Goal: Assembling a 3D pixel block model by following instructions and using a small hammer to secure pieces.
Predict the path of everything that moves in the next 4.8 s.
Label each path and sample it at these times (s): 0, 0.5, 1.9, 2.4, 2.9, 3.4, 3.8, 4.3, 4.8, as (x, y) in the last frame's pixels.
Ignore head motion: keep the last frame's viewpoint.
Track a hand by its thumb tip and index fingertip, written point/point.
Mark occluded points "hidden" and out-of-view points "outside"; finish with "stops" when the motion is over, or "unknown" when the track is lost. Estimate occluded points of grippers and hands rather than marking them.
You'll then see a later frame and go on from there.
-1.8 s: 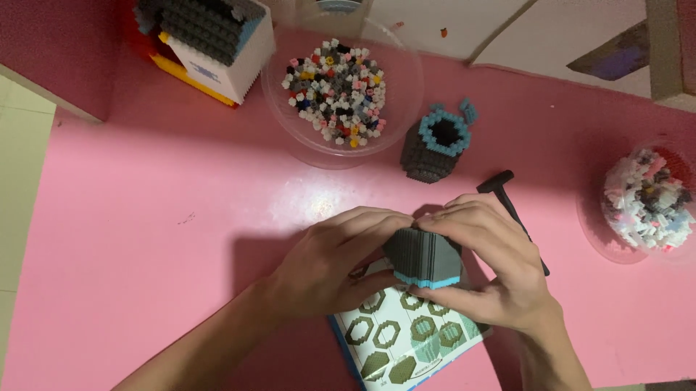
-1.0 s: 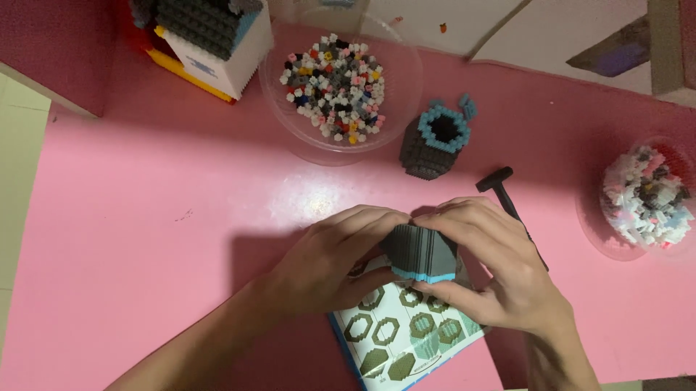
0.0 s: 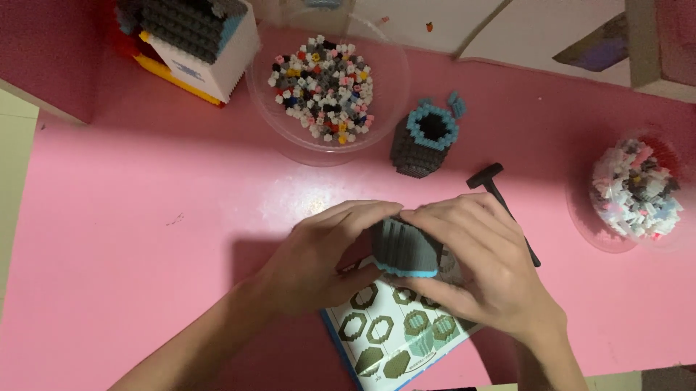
gray block boot model with blue rim: (407, 248) (410, 249) (413, 252) (418, 247) (419, 251) (417, 253) (414, 249) (414, 245) (421, 240)
left hand: (385, 267)/(395, 206) (398, 278)/(403, 212) (396, 275)/(406, 215) (395, 271)/(406, 214) (395, 271)/(404, 218) (402, 290)/(411, 218) (397, 278)/(402, 218) (398, 274)/(406, 213) (397, 268)/(409, 216)
right hand: (397, 273)/(408, 219) (412, 281)/(423, 218) (417, 283)/(423, 224) (415, 268)/(426, 217) (408, 284)/(425, 221) (416, 287)/(420, 226) (416, 275)/(420, 222) (412, 268)/(422, 224) (412, 274)/(434, 217)

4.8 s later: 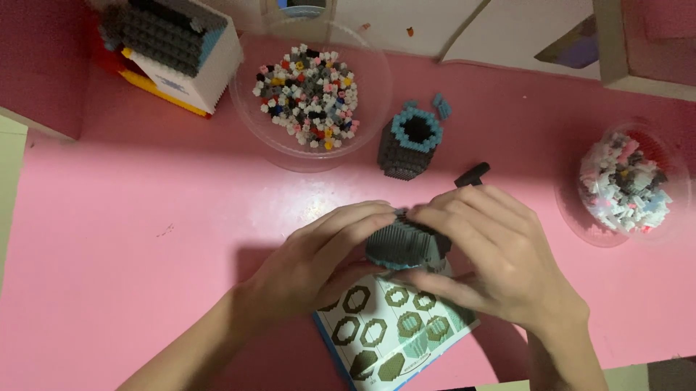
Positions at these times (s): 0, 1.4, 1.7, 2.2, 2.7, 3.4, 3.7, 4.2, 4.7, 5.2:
gray block boot model with blue rim: (405, 242) (394, 239) (394, 240) (385, 231) (380, 230) (398, 229) (399, 230) (408, 230) (416, 232) (401, 222)
left hand: (382, 271)/(392, 219) (375, 264)/(382, 210) (379, 265)/(384, 212) (378, 263)/(368, 200) (378, 264)/(365, 211) (381, 268)/(370, 205) (381, 267)/(369, 205) (383, 268)/(377, 204) (391, 275)/(381, 199) (372, 250)/(368, 194)
right hand: (397, 276)/(416, 219) (404, 268)/(408, 214) (408, 258)/(407, 217) (420, 248)/(410, 203) (399, 261)/(398, 211) (400, 263)/(408, 205) (399, 262)/(410, 211) (411, 270)/(421, 189) (409, 273)/(423, 204) (406, 259)/(421, 193)

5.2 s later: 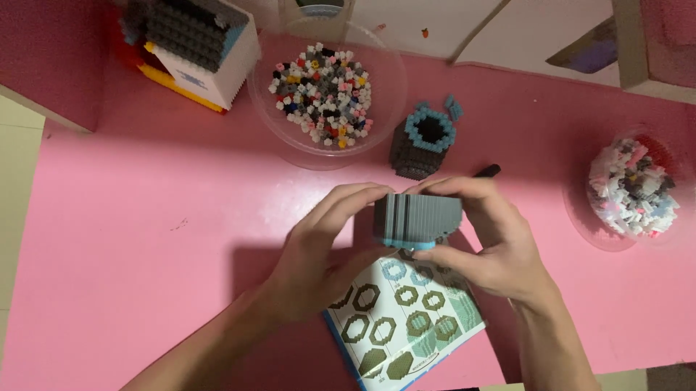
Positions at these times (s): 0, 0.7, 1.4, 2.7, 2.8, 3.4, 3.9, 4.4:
gray block boot model with blue rim: (415, 220) (400, 230) (409, 231) (408, 242) (408, 244) (407, 240) (401, 244) (403, 253)
left hand: (387, 247)/(384, 191) (395, 261)/(402, 198) (393, 266)/(383, 187) (397, 269)/(395, 211) (397, 275)/(392, 213) (392, 272)/(387, 206) (405, 285)/(391, 210) (400, 288)/(390, 220)
right hand: (418, 257)/(435, 192) (406, 270)/(408, 202) (424, 268)/(424, 200) (399, 281)/(406, 211) (399, 278)/(405, 214) (429, 274)/(427, 211) (409, 284)/(409, 216) (410, 292)/(412, 223)

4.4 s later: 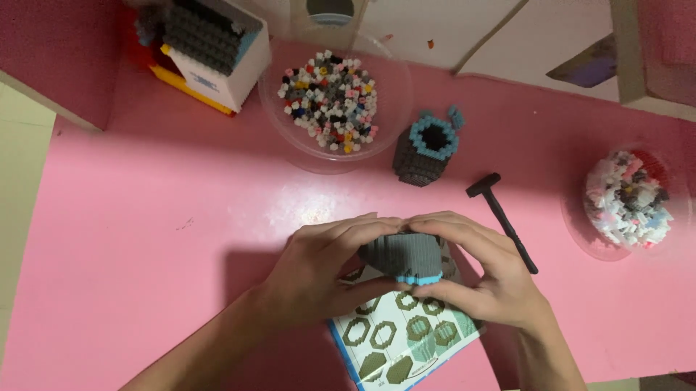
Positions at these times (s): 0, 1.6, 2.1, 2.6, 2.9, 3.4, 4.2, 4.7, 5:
gray block boot model with blue rim: (406, 256) (301, 279) (306, 255) (297, 254) (298, 255) (288, 254) (337, 255) (420, 235) (468, 252)
dark gray block model with blue rim: (425, 150) (527, 112) (537, 114) stops
left hand: (403, 291)/(395, 223) (282, 249)/(312, 215) (294, 254)/(301, 211) (278, 250)/(292, 210) (276, 253)/(293, 211) (267, 249)/(286, 210) (330, 251)/(317, 213) (449, 248)/(421, 196) (486, 256)/(471, 203)
right hand: (412, 295)/(415, 227) (519, 92)/(539, 84) (412, 107)/(428, 116) (417, 105)/(424, 118) (491, 128)/(503, 144) (666, 198)/(665, 222) (425, 117)/(432, 128) (679, 193)/(679, 203) (653, 206)/(621, 217)

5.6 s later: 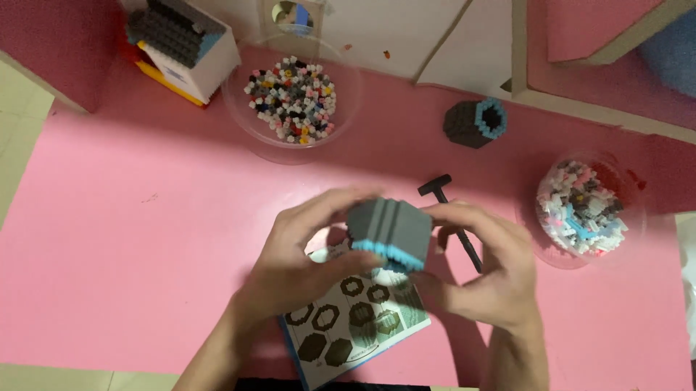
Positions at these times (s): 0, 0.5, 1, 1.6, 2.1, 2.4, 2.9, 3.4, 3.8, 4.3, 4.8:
gray block boot model with blue rim: (389, 232) (432, 247) (451, 236) (447, 234) (441, 253) (443, 248) (387, 188) (387, 178) (386, 180) (381, 180) (378, 180)
small black hammer: (454, 220) (454, 220) (454, 220) (454, 220) (454, 220) (454, 220) (454, 212) (469, 230) (440, 234) (441, 236) (436, 238)
left hand: (379, 259)/(379, 183) (427, 275)/(432, 206) (447, 269)/(446, 204) (426, 255)/(440, 200) (472, 323)/(474, 207) (474, 310)/(470, 199) (398, 186)/(396, 153) (387, 164)/(389, 154) (394, 210)/(385, 152) (385, 205)/(381, 149) (382, 204)/(381, 148)
right hand: (424, 265)/(424, 212) (430, 272)/(449, 211) (450, 264)/(455, 211) (447, 267)/(467, 206) (457, 271)/(461, 222) (465, 284)/(467, 215) (436, 218)/(448, 207) (486, 263)/(493, 258) (471, 272)/(464, 274) (480, 288)/(474, 279) (470, 277)/(465, 278)

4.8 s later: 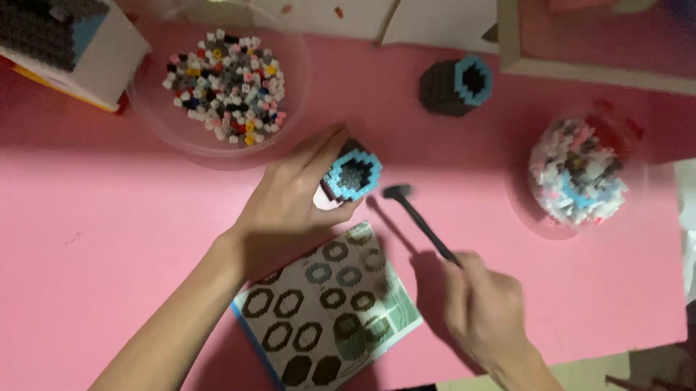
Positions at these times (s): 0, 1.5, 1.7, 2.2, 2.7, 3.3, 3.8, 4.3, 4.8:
gray block boot model with blue rim: (350, 173) (436, 228) (433, 232) (428, 247) (432, 255) (434, 251) (431, 252) (435, 276) (447, 276)
small black hammer: (423, 226) (497, 242) stops
left hand: (358, 199)/(348, 133) (399, 259)/(430, 137) (383, 239)/(436, 178) (423, 325)/(437, 193) (465, 328)/(476, 207) (418, 305)/(451, 195) (411, 291)/(441, 198) (461, 373)/(485, 221) (480, 366)/(499, 218)
right hand: (463, 264)/(459, 264) (439, 266)/(483, 219) (433, 280)/(482, 215) (439, 284)/(452, 212) (443, 301)/(449, 211) (453, 270)/(460, 203) (417, 286)/(441, 207) (421, 303)/(446, 229) (430, 293)/(460, 220)

